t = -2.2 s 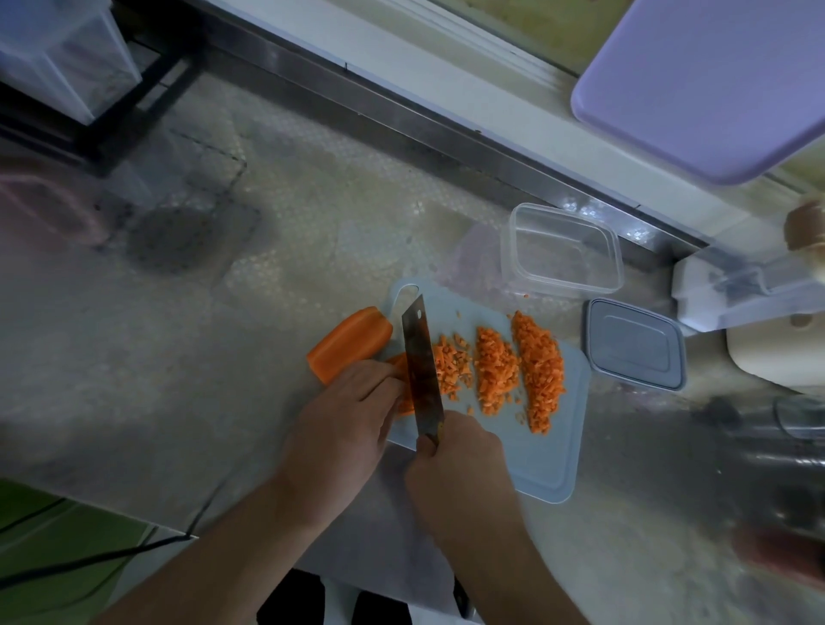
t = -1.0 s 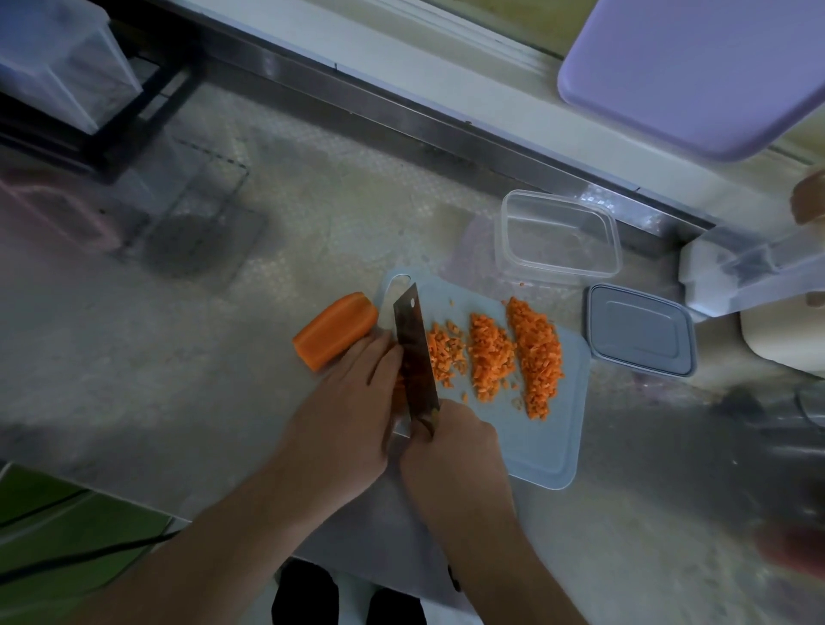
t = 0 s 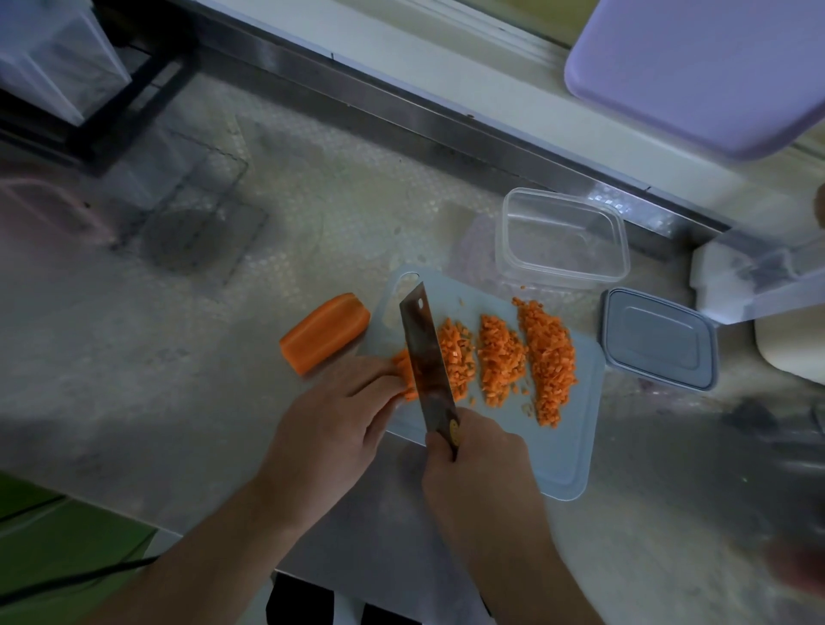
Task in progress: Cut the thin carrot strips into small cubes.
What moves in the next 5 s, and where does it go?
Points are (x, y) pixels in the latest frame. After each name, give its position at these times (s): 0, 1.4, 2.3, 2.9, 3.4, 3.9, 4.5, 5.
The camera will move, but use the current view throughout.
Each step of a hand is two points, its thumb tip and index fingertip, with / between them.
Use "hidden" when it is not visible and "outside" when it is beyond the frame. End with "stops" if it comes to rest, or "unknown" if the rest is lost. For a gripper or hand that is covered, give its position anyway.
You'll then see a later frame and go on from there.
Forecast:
cleaver with black handle: (429, 365) (419, 359) (405, 361) (401, 363) (403, 364) (397, 360) (413, 363) (410, 361)
bunch of thin carrot strips: (404, 374) (397, 364) (389, 377) (384, 379) (382, 370) (378, 377) (393, 378) (389, 375)
left hand: (394, 398)/(405, 388) (392, 395)/(396, 396) (379, 402)/(386, 401) (373, 401)/(379, 398) (372, 401)/(383, 398) (366, 398)/(376, 390) (381, 393)/(394, 391) (378, 400)/(385, 386)
right hand: (433, 425)/(440, 448) (416, 419)/(413, 431) (414, 430)/(412, 442) (410, 419)/(409, 449) (401, 422)/(398, 446) (402, 418)/(395, 446) (416, 420)/(410, 442) (415, 422)/(410, 444)

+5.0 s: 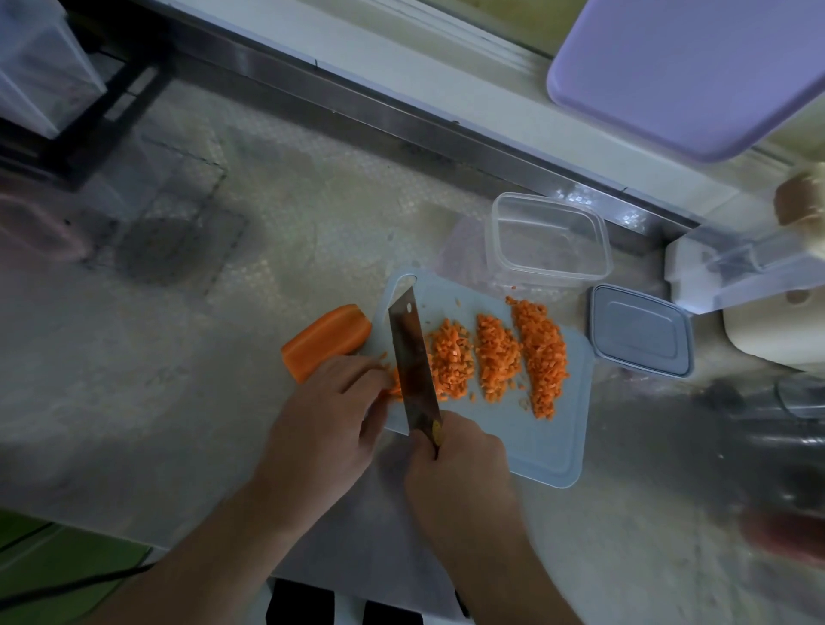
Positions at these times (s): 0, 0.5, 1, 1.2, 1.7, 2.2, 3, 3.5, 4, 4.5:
cleaver with black handle: (415, 367) (417, 366) (415, 368) (409, 374) (430, 362) (413, 371) (417, 359) (406, 366) (468, 349) (473, 369)
pile of diced carrot: (451, 358) (451, 358) (451, 358) (451, 358) (451, 358) (451, 358) (451, 358) (451, 358) (430, 368) (497, 356)
left hand: (383, 407)/(390, 392) (383, 403)/(393, 396) (382, 402)/(388, 402) (380, 406)/(392, 403) (389, 393)/(394, 390) (393, 392)/(395, 391) (384, 392)/(387, 392) (386, 391)/(390, 383) (379, 375)/(389, 369) (382, 397)/(379, 382)
right hand: (423, 426)/(420, 448) (416, 420)/(415, 438) (422, 426)/(420, 450) (414, 442)/(414, 454) (430, 420)/(432, 448) (416, 432)/(413, 448) (418, 417)/(419, 443) (405, 434)/(401, 441) (462, 400)/(467, 432) (462, 415)/(473, 442)

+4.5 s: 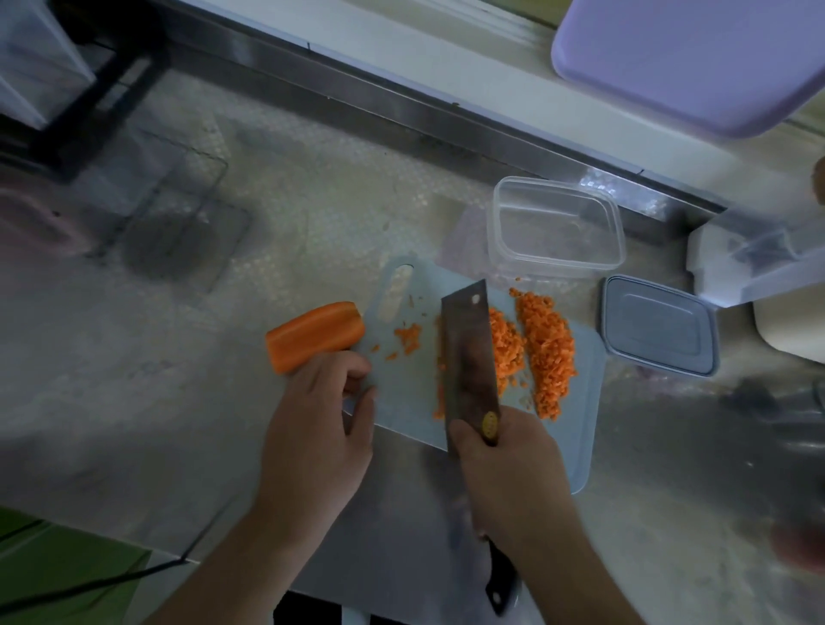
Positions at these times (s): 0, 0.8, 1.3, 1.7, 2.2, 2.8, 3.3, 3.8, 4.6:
cleaver with black handle: (469, 365) (421, 368) (406, 367) (485, 363) (477, 346) (498, 350) (490, 355) (458, 341) (466, 339)
large carrot chunk: (314, 335) (314, 335) (314, 335) (314, 335) (314, 335) (327, 329) (425, 338) (438, 353) (434, 368)
pile of diced carrot: (496, 352) (480, 353) (480, 353) (515, 348) (522, 344) (547, 343) (530, 344) stops
left hand: (371, 394)/(367, 378) (356, 396)/(360, 380) (361, 391)/(363, 377) (355, 398)/(360, 385) (353, 398)/(359, 383) (337, 334)/(318, 314) (444, 330)/(406, 332) (440, 356)/(436, 321) (431, 366)/(427, 332)
right hand: (456, 414)/(467, 444) (420, 426)/(433, 461) (401, 425)/(408, 455) (481, 416)/(487, 440) (473, 403)/(480, 430) (493, 412)/(510, 443) (487, 406)/(495, 435) (457, 396)/(458, 421) (479, 384)/(487, 416)

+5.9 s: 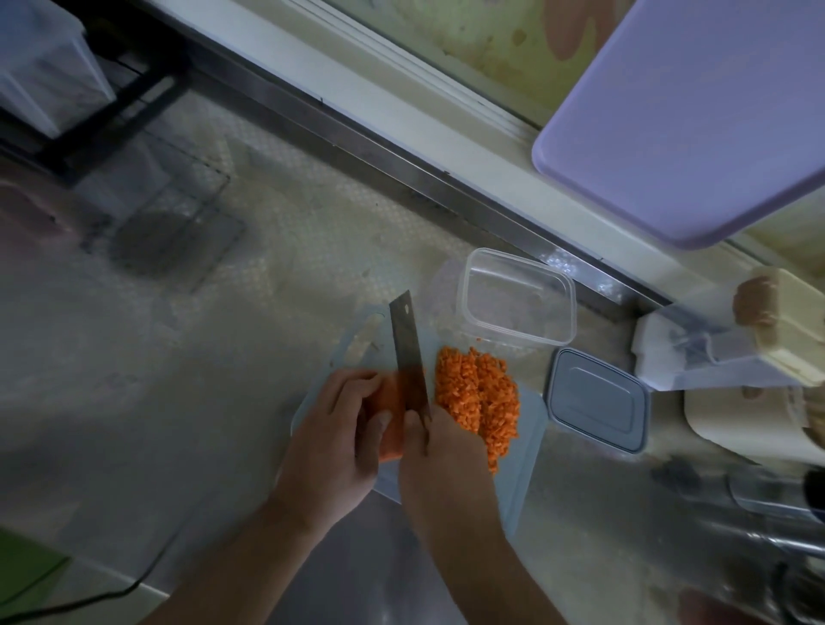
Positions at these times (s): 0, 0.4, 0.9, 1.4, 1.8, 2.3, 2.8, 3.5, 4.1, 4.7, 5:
cleaver with black handle: (410, 360) (411, 407) (403, 397) (407, 392) (420, 407) (407, 409) (401, 383) (415, 385) (410, 410) (405, 415) (400, 395)
right hand: (414, 413)/(411, 439) (421, 455)/(411, 481) (410, 476)/(400, 490) (400, 449)/(401, 463) (431, 458)/(426, 480) (414, 473)/(402, 482) (399, 458)/(398, 457) (418, 448)/(416, 459) (418, 479)/(410, 497) (415, 484)/(405, 493) (409, 455)/(397, 478)

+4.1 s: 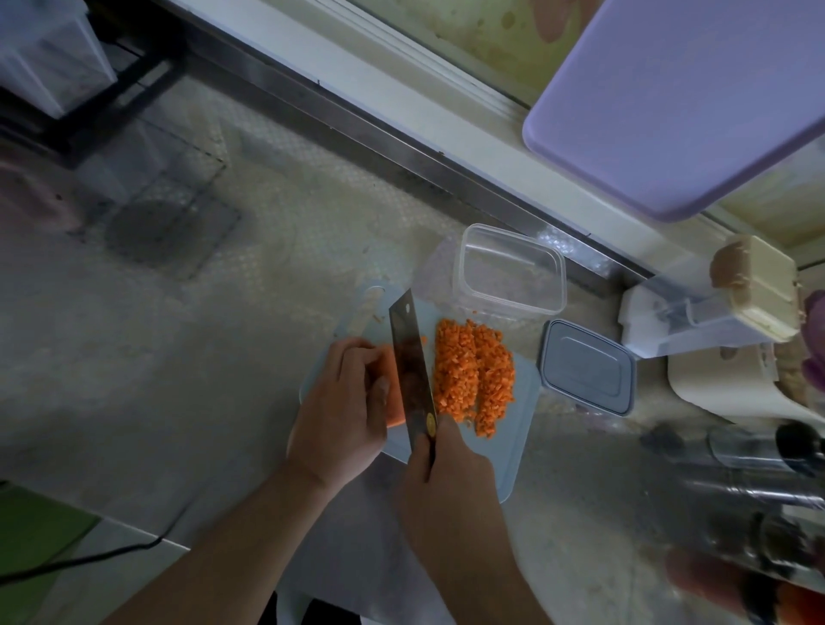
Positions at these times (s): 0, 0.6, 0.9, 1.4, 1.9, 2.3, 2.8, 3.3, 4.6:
cleaver with black handle: (414, 370) (409, 375) (404, 358) (406, 359) (405, 350) (399, 344) (427, 349) (411, 367) (411, 378)
left hand: (377, 378)/(378, 362) (377, 377)/(378, 361) (378, 378)/(379, 363) (379, 380)/(382, 374) (389, 384)/(380, 369) (388, 403)/(377, 387) (373, 388)/(373, 367) (377, 393)/(376, 362) (373, 389)/(372, 370)
right hand: (423, 432)/(417, 448) (421, 437)/(412, 445) (414, 412)/(403, 433) (413, 421)/(403, 428) (406, 401)/(402, 414) (396, 396)/(394, 402) (434, 412)/(428, 430) (421, 426)/(411, 443) (417, 440)/(412, 464)

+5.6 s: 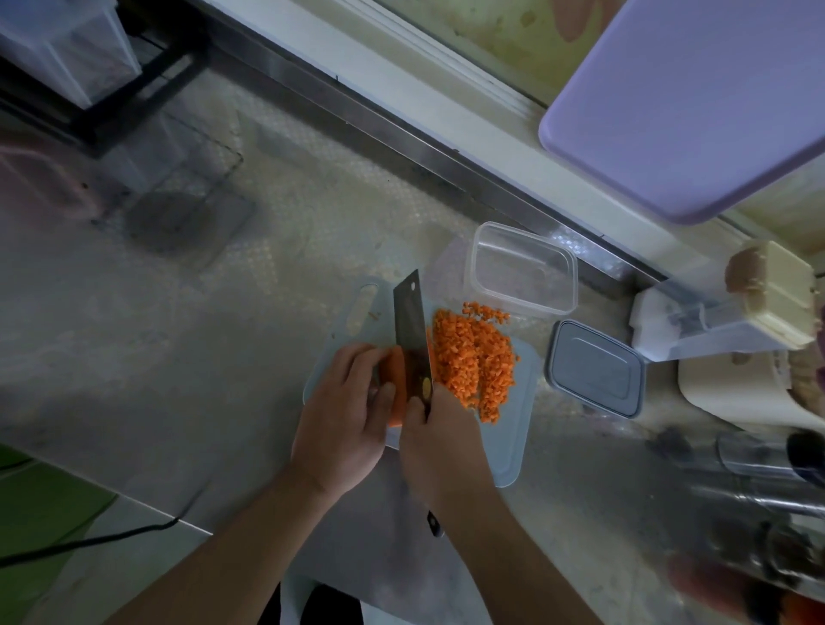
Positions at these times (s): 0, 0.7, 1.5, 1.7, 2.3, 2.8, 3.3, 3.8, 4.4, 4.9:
cleaver with black handle: (412, 339) (402, 334) (413, 339) (414, 339) (413, 354) (409, 354) (391, 327) (401, 364) (395, 351) (405, 343)
large carrot chunk: (394, 385) (387, 374) (388, 374) (390, 374) (385, 375) (384, 375) (383, 373) (385, 377) (374, 372) (361, 373)
left hand: (387, 382)/(391, 351) (390, 399)/(380, 350) (383, 395)/(377, 349) (381, 382)/(375, 347) (382, 383)/(373, 352) (381, 384)/(370, 357) (382, 386)/(374, 355) (381, 389)/(375, 362) (376, 380)/(370, 340) (358, 354)/(354, 328)
right hand: (415, 394)/(406, 411) (411, 389)/(409, 405) (417, 400)/(408, 418) (422, 400)/(413, 419) (426, 415)/(415, 435) (423, 411)/(416, 434) (398, 382)/(392, 402) (411, 420)/(400, 436) (400, 410)/(390, 428) (416, 398)/(415, 424)

